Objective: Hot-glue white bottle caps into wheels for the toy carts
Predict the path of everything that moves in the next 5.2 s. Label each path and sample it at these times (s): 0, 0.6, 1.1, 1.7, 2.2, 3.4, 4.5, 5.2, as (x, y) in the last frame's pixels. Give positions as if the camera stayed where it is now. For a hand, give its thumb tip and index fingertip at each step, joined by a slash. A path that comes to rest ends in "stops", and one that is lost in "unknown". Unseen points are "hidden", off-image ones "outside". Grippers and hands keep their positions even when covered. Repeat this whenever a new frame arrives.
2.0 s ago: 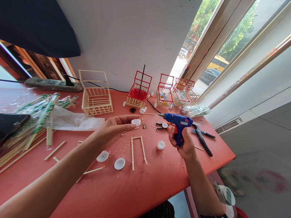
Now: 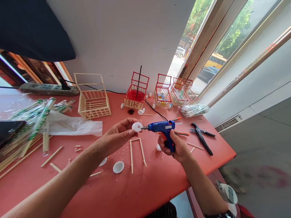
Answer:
white bottle cap with a hole: (137, 127) (136, 126) (134, 121) (133, 118) (129, 116) (125, 114) (138, 127) (139, 127)
left hand: (136, 130)/(138, 123) (135, 130)/(137, 122) (131, 124)/(134, 119) (131, 119)/(136, 118) (128, 117)/(132, 117) (125, 116)/(130, 115) (138, 131)/(138, 122) (140, 132)/(138, 122)

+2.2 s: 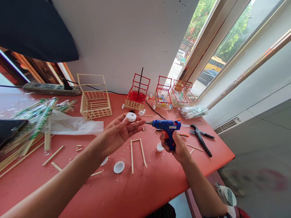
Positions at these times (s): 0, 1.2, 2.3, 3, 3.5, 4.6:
white bottle cap with a hole: (131, 116) (128, 115) (140, 127) stops
left hand: (130, 118)/(134, 117) (127, 116)/(132, 115) (139, 132)/(140, 123) stops

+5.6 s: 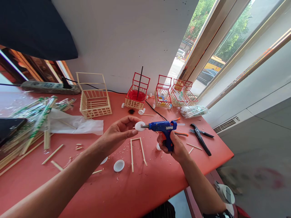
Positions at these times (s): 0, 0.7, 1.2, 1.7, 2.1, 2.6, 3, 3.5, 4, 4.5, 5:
blue hot glue gun: (164, 128) (167, 127) (171, 126) (180, 123) (188, 120) (187, 119) (187, 119) (176, 123) (172, 123) (170, 124) (172, 123)
white bottle cap with a hole: (140, 126) (140, 127) (137, 122) (133, 119) (137, 122) (140, 124) (132, 117) (139, 121) (143, 126) stops
left hand: (140, 130)/(139, 122) (139, 131)/(140, 123) (135, 123)/(136, 120) (132, 120)/(132, 117) (139, 126)/(136, 117) (143, 130)/(142, 125) (136, 120)/(132, 116) (138, 120)/(142, 122) (141, 124)/(145, 126) stops
right hand: (171, 130)/(161, 141) (173, 129)/(162, 138) (178, 129)/(165, 139) (188, 126)/(174, 134) (195, 122)/(181, 129) (193, 122)/(180, 128) (193, 122)/(180, 128) (184, 127)/(167, 130) (180, 127)/(165, 131) (177, 128)/(163, 133) (176, 127)/(163, 131)

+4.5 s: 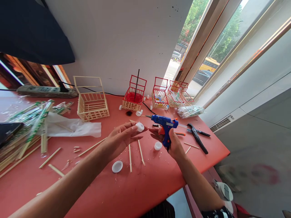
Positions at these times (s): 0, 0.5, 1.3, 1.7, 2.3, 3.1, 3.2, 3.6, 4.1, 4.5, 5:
blue hot glue gun: (166, 124) (168, 123) (165, 125) (165, 125) (164, 126) (167, 123) (167, 123) (171, 122) stops
white bottle cap with a hole: (140, 127) (140, 127) (148, 137) (147, 137) (140, 131) (136, 127) stops
left hand: (137, 125)/(142, 126) (138, 125)/(143, 127) (147, 135)/(151, 136) (147, 135)/(150, 136) (141, 130)/(142, 129) (136, 127)/(135, 124) (136, 127)/(135, 123) (136, 127)/(136, 124) (138, 128)/(136, 125) (138, 128)/(135, 125) (139, 130)/(137, 125)
right hand: (173, 127)/(160, 133) (172, 127)/(160, 131) (156, 134)/(158, 133) (156, 134)/(157, 133) (157, 133)/(156, 133) (159, 132)/(161, 131) (159, 131)/(161, 131) (162, 131)/(163, 129) (163, 131)/(163, 129) (163, 129)/(164, 130) (164, 128)/(162, 128)

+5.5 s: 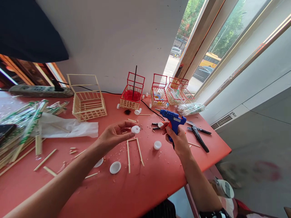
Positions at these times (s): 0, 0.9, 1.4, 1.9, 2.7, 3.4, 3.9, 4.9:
blue hot glue gun: (174, 120) (176, 120) (167, 122) (173, 120) (161, 125) (205, 116) (195, 116) (191, 116)
white bottle cap with a hole: (135, 130) (140, 133) (146, 134) (139, 127) (155, 132) (119, 115) (143, 129) (150, 134)
left hand: (137, 132)/(136, 126) (142, 136)/(141, 128) (150, 137)/(147, 130) (142, 130)/(138, 124) (159, 135)/(157, 128) (125, 116)/(119, 111) (145, 130)/(143, 126) (147, 136)/(151, 132)
right hand: (166, 126)/(164, 125) (169, 125)/(166, 126) (164, 128)/(158, 126) (170, 125)/(164, 123) (160, 129)/(157, 132) (198, 117)/(196, 123) (188, 119)/(186, 125) (183, 121)/(181, 121)

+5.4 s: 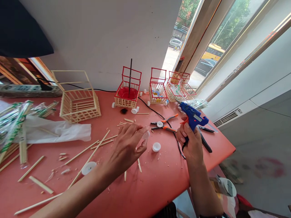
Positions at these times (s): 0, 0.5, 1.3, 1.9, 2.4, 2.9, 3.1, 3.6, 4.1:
white bottle cap with a hole: (146, 134) (144, 127) (145, 131) (145, 137) (143, 138) stops
left hand: (141, 137)/(150, 131) (140, 130)/(145, 124) (146, 135)/(145, 127) (142, 138)/(145, 135) (141, 139)/(143, 136) (149, 129)/(151, 123) (156, 128)/(158, 122) (157, 126)/(160, 124) (159, 125)/(161, 123)
right hand: (184, 122)/(187, 133) (185, 122)/(188, 132) (186, 122)/(184, 121) (186, 123)/(183, 121) stops

